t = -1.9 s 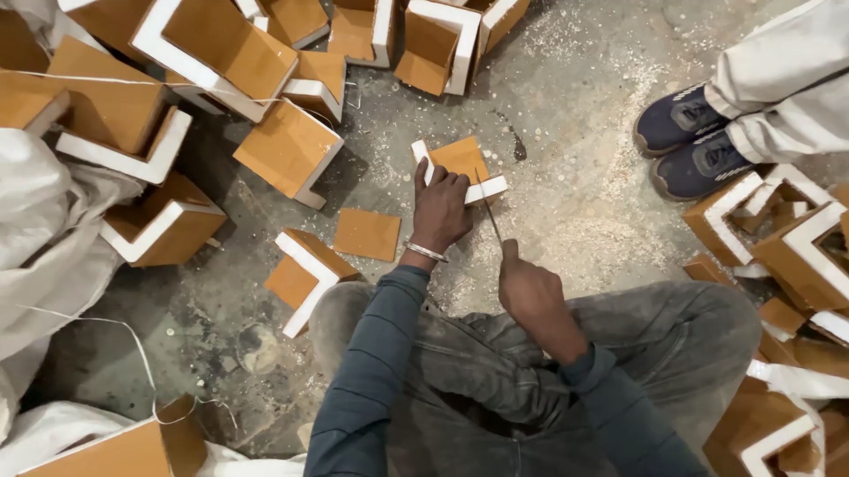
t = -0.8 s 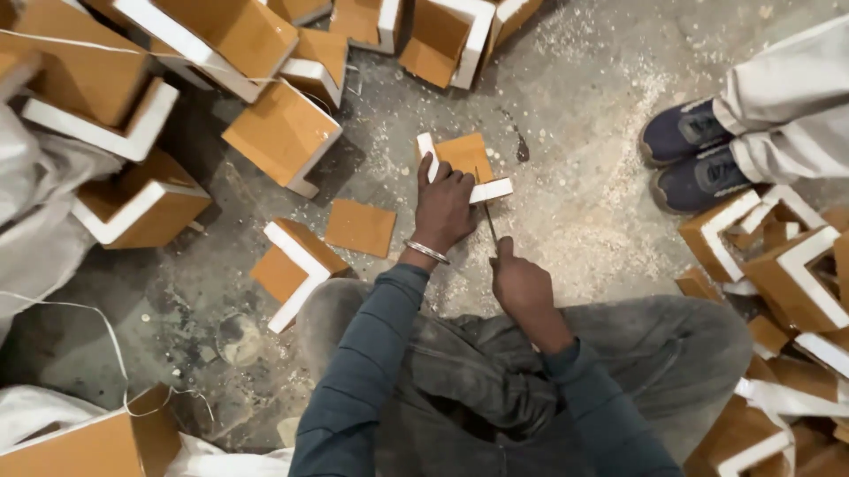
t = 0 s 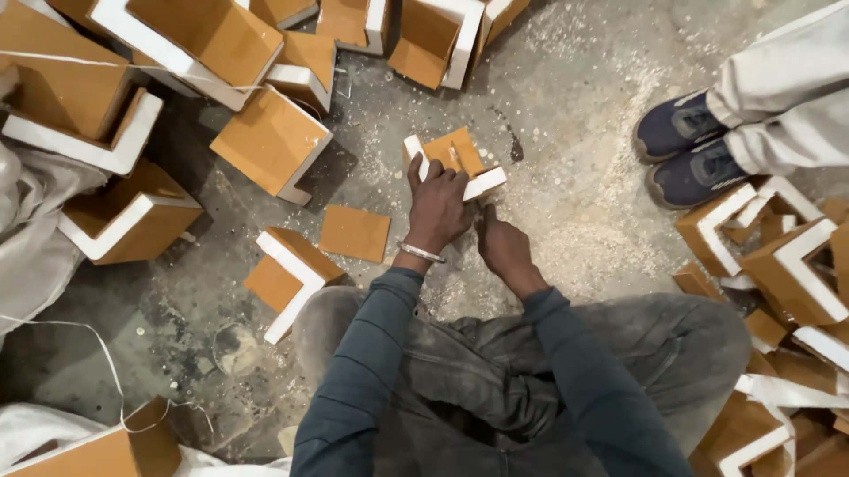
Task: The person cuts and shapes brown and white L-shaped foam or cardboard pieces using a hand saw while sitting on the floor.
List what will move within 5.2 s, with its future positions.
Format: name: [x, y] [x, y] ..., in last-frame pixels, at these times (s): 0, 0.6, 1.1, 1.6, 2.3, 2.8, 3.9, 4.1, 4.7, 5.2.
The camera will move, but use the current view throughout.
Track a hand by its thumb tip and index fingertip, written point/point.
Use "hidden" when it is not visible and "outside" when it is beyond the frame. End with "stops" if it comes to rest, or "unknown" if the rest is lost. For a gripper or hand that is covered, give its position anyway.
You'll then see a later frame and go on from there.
saw knife with cream handle: [484, 212] [502, 266] [507, 302] [495, 259] [500, 290] [491, 269] [478, 235] [486, 257] [478, 246] [474, 247]
cardboard and foam corner piece: [454, 166] [468, 227] [462, 223] [464, 213] [471, 216] [468, 202] [456, 178] [460, 174] stops
left hand: [472, 201]/[463, 188] [473, 225]/[467, 188] [516, 201]/[478, 199] [513, 189]/[475, 189] [509, 172]/[467, 183] [494, 155]/[457, 170] [499, 181]/[443, 136] stops
right hand: [479, 225]/[489, 215] [493, 263]/[497, 251] [495, 287]/[507, 275] [480, 259]/[490, 253] [493, 305]/[508, 298] [486, 279]/[498, 265] [473, 240]/[483, 227] [481, 266]/[491, 256] [475, 251]/[482, 242] [472, 251]/[482, 242]

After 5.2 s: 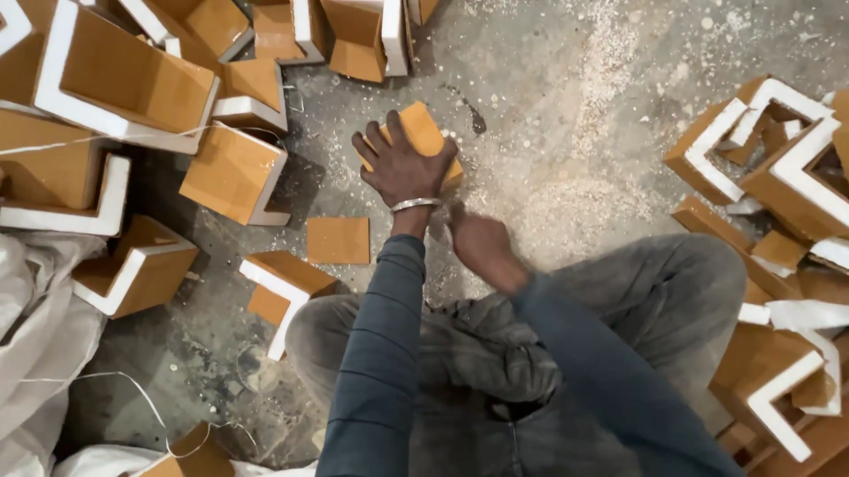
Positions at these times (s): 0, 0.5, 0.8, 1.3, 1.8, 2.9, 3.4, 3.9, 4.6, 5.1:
saw knife with cream handle: [454, 219] [448, 213] [455, 217] [451, 224] [450, 245] [453, 255] [442, 239] [480, 295] [482, 303] [482, 303]
cardboard and foam corner piece: [413, 148] [410, 151] [406, 143] [405, 163] [393, 184] [394, 178] [389, 173] [385, 187] [370, 210] [426, 194]
narrow L-shaped foam and cardboard offcut: hidden hidden hidden hidden hidden hidden hidden hidden [461, 182] [748, 140]
left hand: [450, 146]/[391, 113] [448, 145]/[393, 112] [450, 142]/[393, 109] [446, 147]/[390, 114] [471, 186]/[391, 144] [453, 178]/[401, 139] [447, 174]/[398, 135] [437, 194]/[391, 150] [405, 205]/[382, 168] [408, 192]/[367, 167]
right hand: [452, 223]/[462, 212] [449, 216]/[457, 205] [455, 226]/[461, 210] [449, 231]/[457, 216] [436, 240]/[447, 238] [455, 261]/[460, 250] [435, 240]/[441, 237] [471, 306]/[482, 280] [456, 231]/[457, 208] [804, 246]/outside

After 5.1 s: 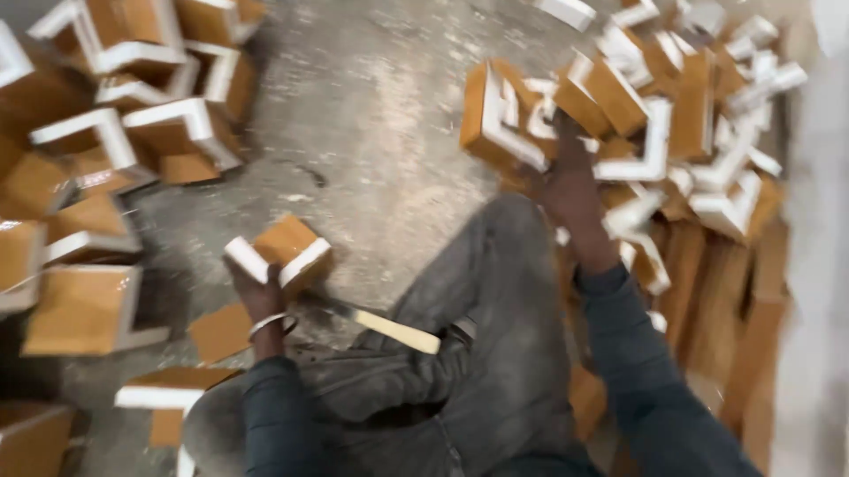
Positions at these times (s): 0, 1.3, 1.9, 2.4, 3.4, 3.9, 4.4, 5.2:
cardboard and foam corner piece: [281, 256] [300, 240] [303, 240] [293, 253] stops
narrow L-shaped foam and cardboard offcut: [494, 119] [432, 142] stops
cardboard and foam corner piece: [170, 401] hidden hidden hidden outside outside stops
left hand: [276, 264]/[226, 258] [284, 266]/[274, 268] [295, 262]/[277, 262] [294, 270]/[252, 269] [213, 455]/[176, 475] outside outside outside
right hand: [528, 166]/[541, 122] [535, 302]/[540, 282] [531, 283]/[531, 266] [531, 223]/[539, 203] [501, 192]/[500, 170] unknown

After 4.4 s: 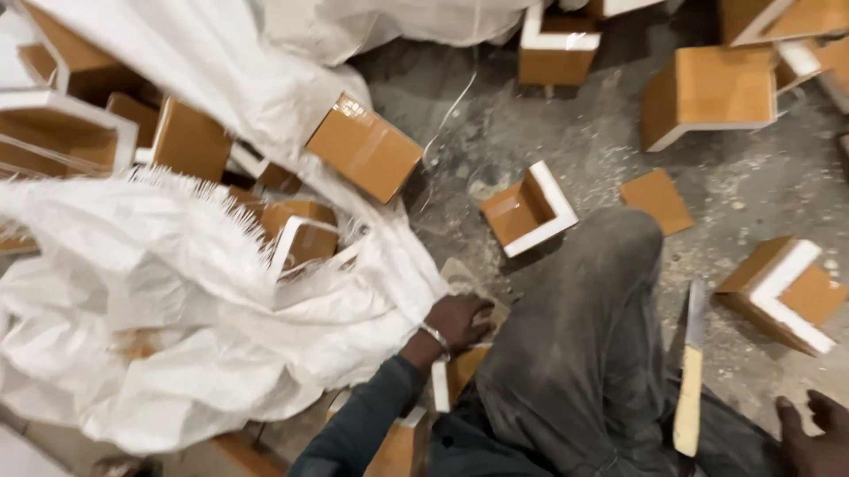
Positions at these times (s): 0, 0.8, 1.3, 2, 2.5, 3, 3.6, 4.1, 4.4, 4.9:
saw knife with cream handle: [692, 362] [692, 362] [692, 362] [692, 362] [692, 362] [692, 362] [676, 368] [753, 386] [745, 379] [776, 394]
cardboard and foam corner piece: [783, 291] [783, 291] [783, 291] [776, 315] outside outside outside stops
cardboard and foam corner piece: [528, 211] [528, 211] [528, 211] [528, 211] [528, 211] [528, 211] [528, 211] [554, 174] [569, 154] [763, 284]
left hand: [490, 327]/[489, 306] [515, 289]/[520, 276] [647, 285]/[655, 262] [649, 277]/[654, 263] [646, 273]/[651, 261] [648, 269]/[650, 258] [590, 260]/[595, 249] unknown
right hand: [786, 401]/[830, 403] [742, 413]/[764, 409] [725, 410]/[748, 404] [749, 362]/[800, 347] [808, 298]/[842, 287] outside [643, 366]/[674, 341] [743, 383]/[745, 369] [743, 377]/[719, 355] [775, 397]/[754, 371]

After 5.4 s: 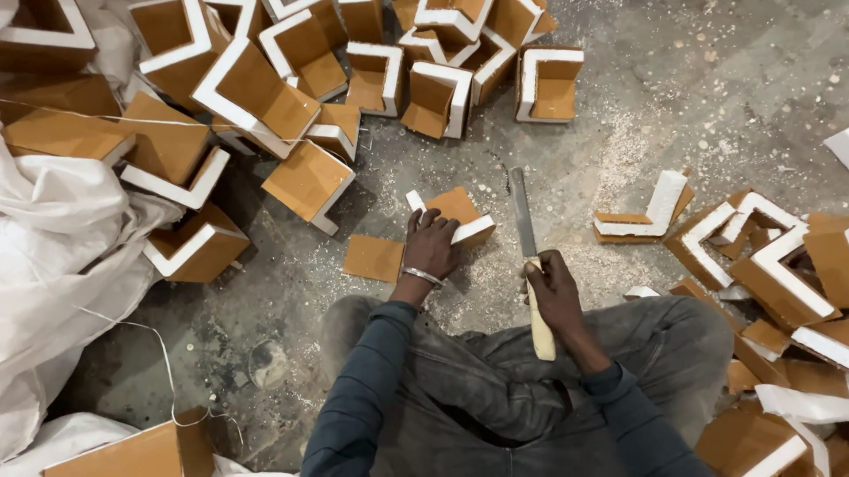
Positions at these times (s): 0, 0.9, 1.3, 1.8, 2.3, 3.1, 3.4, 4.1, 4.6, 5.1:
saw knife with cream handle: [532, 265] [510, 264] [535, 251] [524, 257] [505, 260] [498, 256] stops
cardboard and foam corner piece: [452, 223] [440, 207] [461, 215] [451, 194] stops
left hand: [457, 247]/[456, 226] [460, 241]/[458, 223] [425, 230]/[433, 209] [470, 238]/[454, 207] [462, 238]/[462, 215] stops
right hand: [527, 264]/[530, 265] [497, 267]/[507, 246] [521, 253]/[531, 237] [512, 258]/[517, 242] [491, 259]/[497, 252] [491, 260]/[496, 241] [490, 260]/[496, 244] [490, 261]/[497, 242] [488, 261]/[495, 250] [487, 262]/[492, 252]

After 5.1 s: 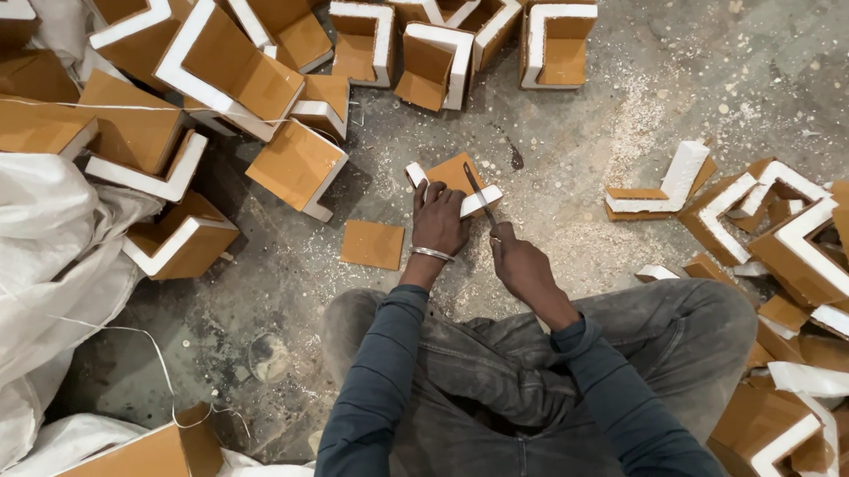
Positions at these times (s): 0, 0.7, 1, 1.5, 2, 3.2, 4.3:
left hand: [468, 219]/[463, 198] [476, 215]/[465, 197] [489, 209]/[463, 201] [490, 207]/[463, 201] [475, 218]/[465, 197] stops
right hand: [493, 244]/[498, 233] [488, 255]/[493, 219] [487, 257]/[492, 219] [501, 259]/[492, 249] [504, 256]/[498, 252] [506, 253]/[513, 241] [509, 258]/[518, 252]

